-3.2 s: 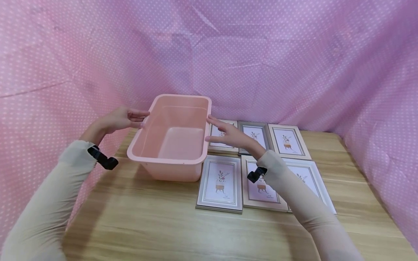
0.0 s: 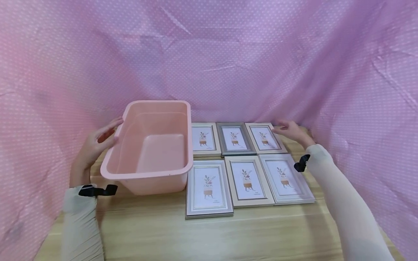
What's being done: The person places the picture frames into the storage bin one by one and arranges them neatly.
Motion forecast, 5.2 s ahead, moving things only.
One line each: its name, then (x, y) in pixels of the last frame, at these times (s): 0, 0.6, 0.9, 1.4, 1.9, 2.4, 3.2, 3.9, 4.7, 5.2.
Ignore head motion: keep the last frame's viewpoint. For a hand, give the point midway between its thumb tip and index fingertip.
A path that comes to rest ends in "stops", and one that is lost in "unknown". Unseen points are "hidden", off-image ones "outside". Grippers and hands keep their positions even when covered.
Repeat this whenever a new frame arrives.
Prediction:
cream picture frame: (265, 138) (265, 138) (265, 138) (265, 138) (265, 137) (265, 136) (267, 132) (268, 128) (267, 115) (260, 99)
right hand: (275, 125) (274, 130) (273, 131) (272, 131) (273, 132) (273, 129) (276, 122) (282, 114) (284, 103) (280, 86)

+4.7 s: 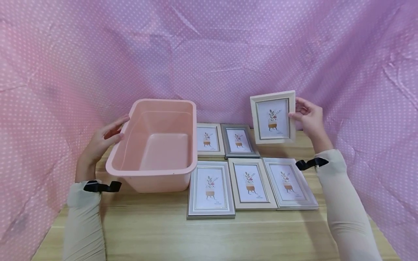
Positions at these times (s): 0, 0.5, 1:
cream picture frame: (273, 118) (266, 101) (251, 92)
right hand: (290, 106) (288, 89) (273, 80)

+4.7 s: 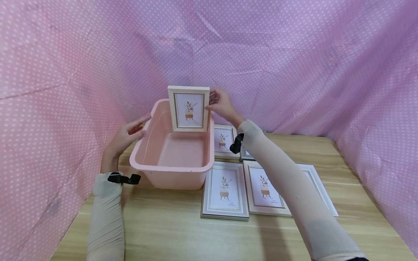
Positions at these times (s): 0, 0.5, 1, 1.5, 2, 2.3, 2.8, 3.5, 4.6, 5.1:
cream picture frame: (189, 109) (189, 113) (186, 118) (186, 118) stops
right hand: (204, 101) (203, 105) (199, 106) (199, 105) (200, 104) (202, 103) (206, 100) (223, 108) (266, 128) (268, 131)

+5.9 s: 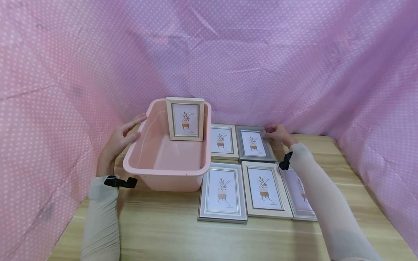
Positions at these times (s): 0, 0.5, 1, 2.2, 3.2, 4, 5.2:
right hand: (264, 133) (264, 133) (263, 132) (264, 132) (266, 123) (269, 114) (267, 113)

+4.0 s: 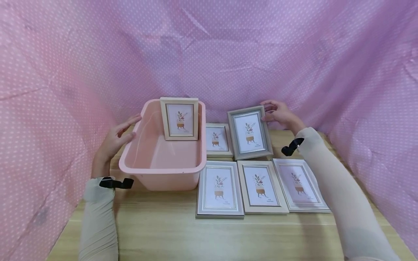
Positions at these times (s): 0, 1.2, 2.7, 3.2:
gray picture frame: (250, 133) (245, 133) (239, 101) (224, 88)
right hand: (261, 112) (259, 110) (265, 72) (254, 58)

